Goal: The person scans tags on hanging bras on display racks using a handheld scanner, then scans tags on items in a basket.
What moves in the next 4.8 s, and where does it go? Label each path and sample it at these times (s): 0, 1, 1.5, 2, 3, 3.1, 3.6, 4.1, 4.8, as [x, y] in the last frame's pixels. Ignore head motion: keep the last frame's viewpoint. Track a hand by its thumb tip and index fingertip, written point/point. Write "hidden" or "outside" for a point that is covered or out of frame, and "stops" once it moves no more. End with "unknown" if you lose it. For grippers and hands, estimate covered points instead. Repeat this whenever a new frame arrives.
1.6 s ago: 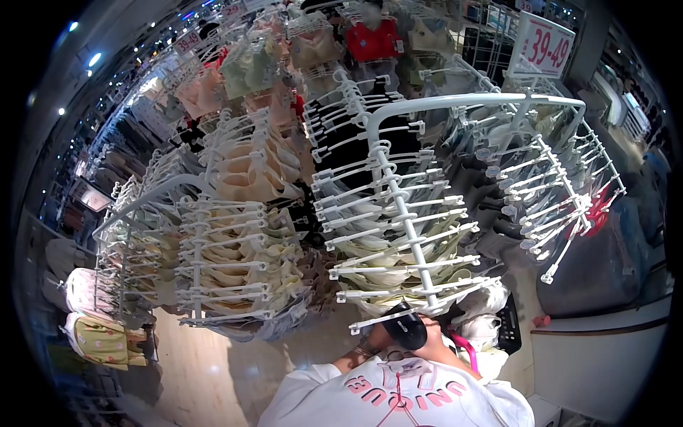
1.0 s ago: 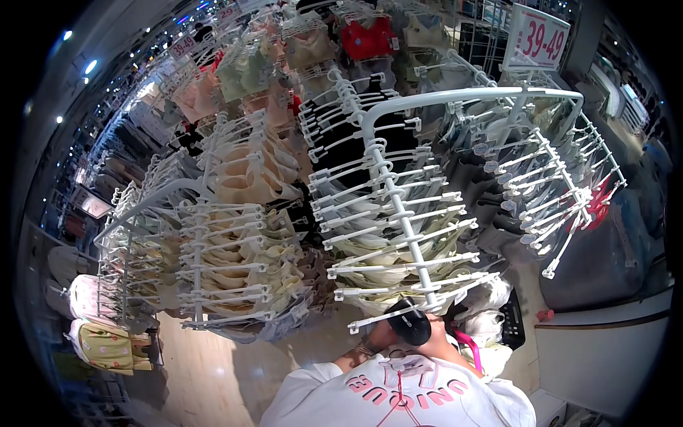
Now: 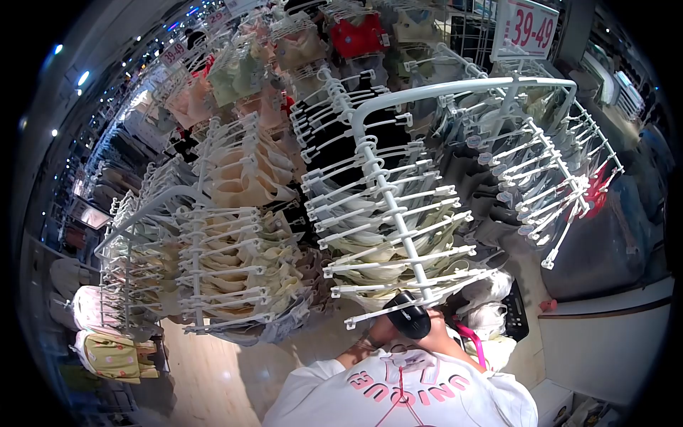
black handheld barcode scanner: [409, 316] [407, 317] [406, 325] [410, 352] [480, 363] [477, 364] [450, 369] [452, 359] [450, 358]
left hand: [400, 304]/[412, 304] [403, 312]/[404, 307] [401, 316]/[404, 310] [411, 315]/[411, 304] [438, 310]/[428, 308] [434, 305]/[427, 305] [421, 301]/[415, 303] [427, 301]/[426, 300] [422, 311]/[426, 310]
right hand: [404, 331]/[408, 323] [402, 328]/[404, 321] [399, 338]/[403, 326] [404, 362]/[408, 347] [473, 374]/[479, 364] [470, 376]/[475, 367] [446, 379]/[452, 370] [449, 370]/[454, 363] [446, 367]/[451, 363]

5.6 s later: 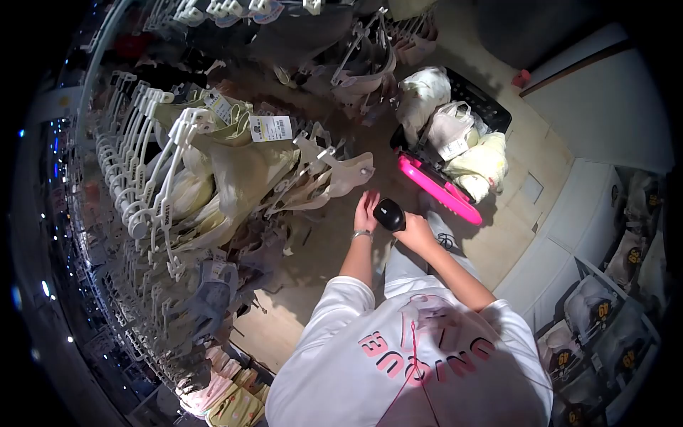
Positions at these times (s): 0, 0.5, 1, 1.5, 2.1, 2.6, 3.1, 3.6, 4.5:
black handheld barcode scanner: [390, 215] [443, 226] [454, 218] [463, 201] [466, 191] [469, 188] [466, 191] [458, 201] [425, 245]
black shopping basket with pink handle: [451, 136] [461, 138] [458, 136] [461, 128] [463, 123] [462, 118] [460, 120] [455, 127] [439, 151]
left hand: [364, 193]/[369, 190] [394, 155]/[395, 151] [424, 154]/[412, 145] [436, 138]/[421, 131] [440, 130]/[426, 123] [443, 129]/[429, 121] [422, 172]/[413, 168] [397, 193]/[398, 193] [400, 186]/[373, 186]
right hand: [396, 230]/[399, 220] [443, 238]/[449, 217] [454, 227]/[460, 208] [463, 207]/[471, 190] [466, 196]/[473, 179] [465, 196]/[473, 177] [464, 201]/[472, 181] [449, 213]/[462, 196] [424, 258]/[427, 239]

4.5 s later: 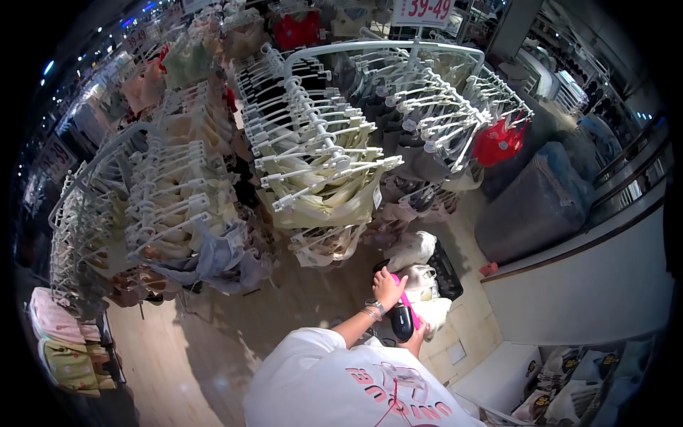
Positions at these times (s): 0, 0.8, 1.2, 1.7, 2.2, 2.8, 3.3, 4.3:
left hand: [407, 278]/[387, 270] [419, 273]/[410, 272] [420, 273]/[412, 272] [418, 273]/[410, 273] stops

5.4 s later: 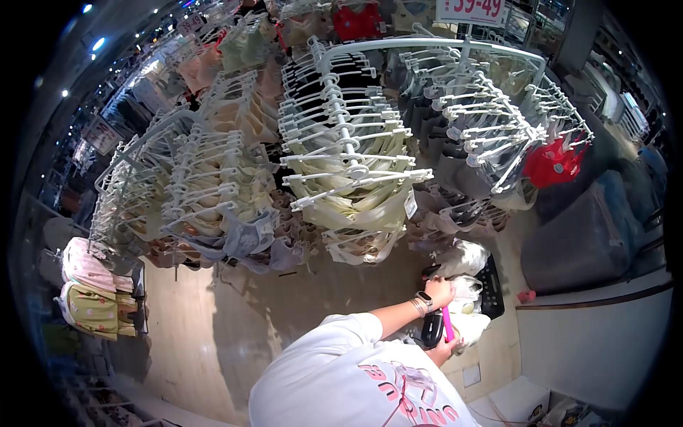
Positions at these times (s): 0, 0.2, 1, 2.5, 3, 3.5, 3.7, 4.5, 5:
black handheld barcode scanner: [432, 329] [435, 327] [430, 330] [409, 334] stops
black shopping basket with pink handle: [462, 291] [466, 289] [461, 290] [439, 299] [437, 299] [439, 300] stops
left hand: [453, 291]/[444, 289] [457, 289]/[447, 289] [452, 290]/[441, 289] [433, 295]/[422, 295] stops
right hand: [428, 337]/[440, 329] [432, 335]/[446, 328] [425, 336]/[437, 330] [404, 343]/[415, 337] [404, 342]/[413, 338] [414, 342]/[418, 337] stops

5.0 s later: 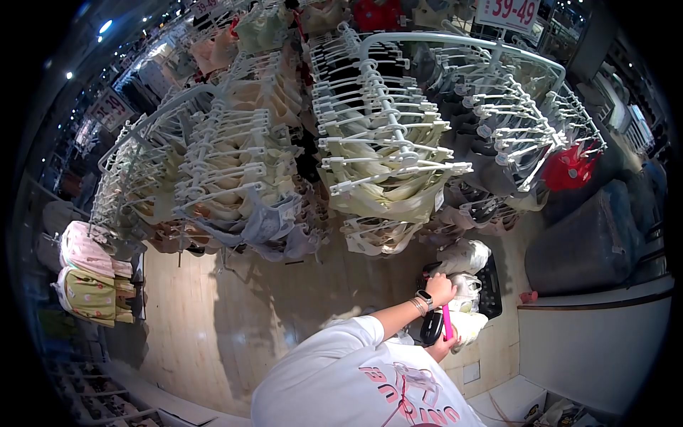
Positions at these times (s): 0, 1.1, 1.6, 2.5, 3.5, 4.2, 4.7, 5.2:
black handheld barcode scanner: [431, 328] [434, 326] [437, 326] [439, 324] [468, 318] [503, 309] [516, 300] [528, 291]
black shopping basket with pink handle: [462, 290] [465, 289] [467, 291] [469, 291] [489, 290] [515, 288] [523, 279] [530, 267]
right hand: [431, 333]/[440, 327] [432, 334]/[442, 327] [436, 334]/[444, 327] [437, 333]/[448, 326] [465, 326]/[474, 320] [503, 317]/[509, 311] [516, 307]/[523, 301] [528, 295]/[534, 291]

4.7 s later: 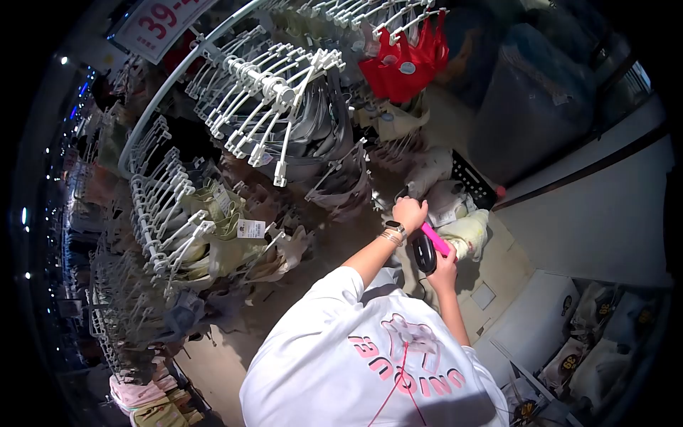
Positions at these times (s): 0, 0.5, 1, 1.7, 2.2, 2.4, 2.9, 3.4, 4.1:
black handheld barcode scanner: [424, 253] [437, 233] [451, 215] [383, 127] [389, 123] [389, 125] [404, 146] [415, 133] [422, 147]
black shopping basket with pink handle: [448, 203] [451, 185] [455, 174] [466, 167] stops
left hand: [426, 203]/[413, 209] [442, 185]/[428, 191] [437, 168]/[426, 164] [351, 137]/[353, 131] [350, 149]/[348, 140] [358, 137]/[358, 132] [360, 146]/[366, 143] [368, 148]/[375, 144] [372, 152]/[375, 150]
right hand: [428, 261]/[433, 250] [440, 238]/[445, 229] [450, 223]/[454, 211] [392, 136]/[394, 131] [398, 130]/[398, 125] [400, 132]/[400, 127] [414, 159]/[411, 148] [424, 144]/[425, 137] [428, 160]/[429, 151]

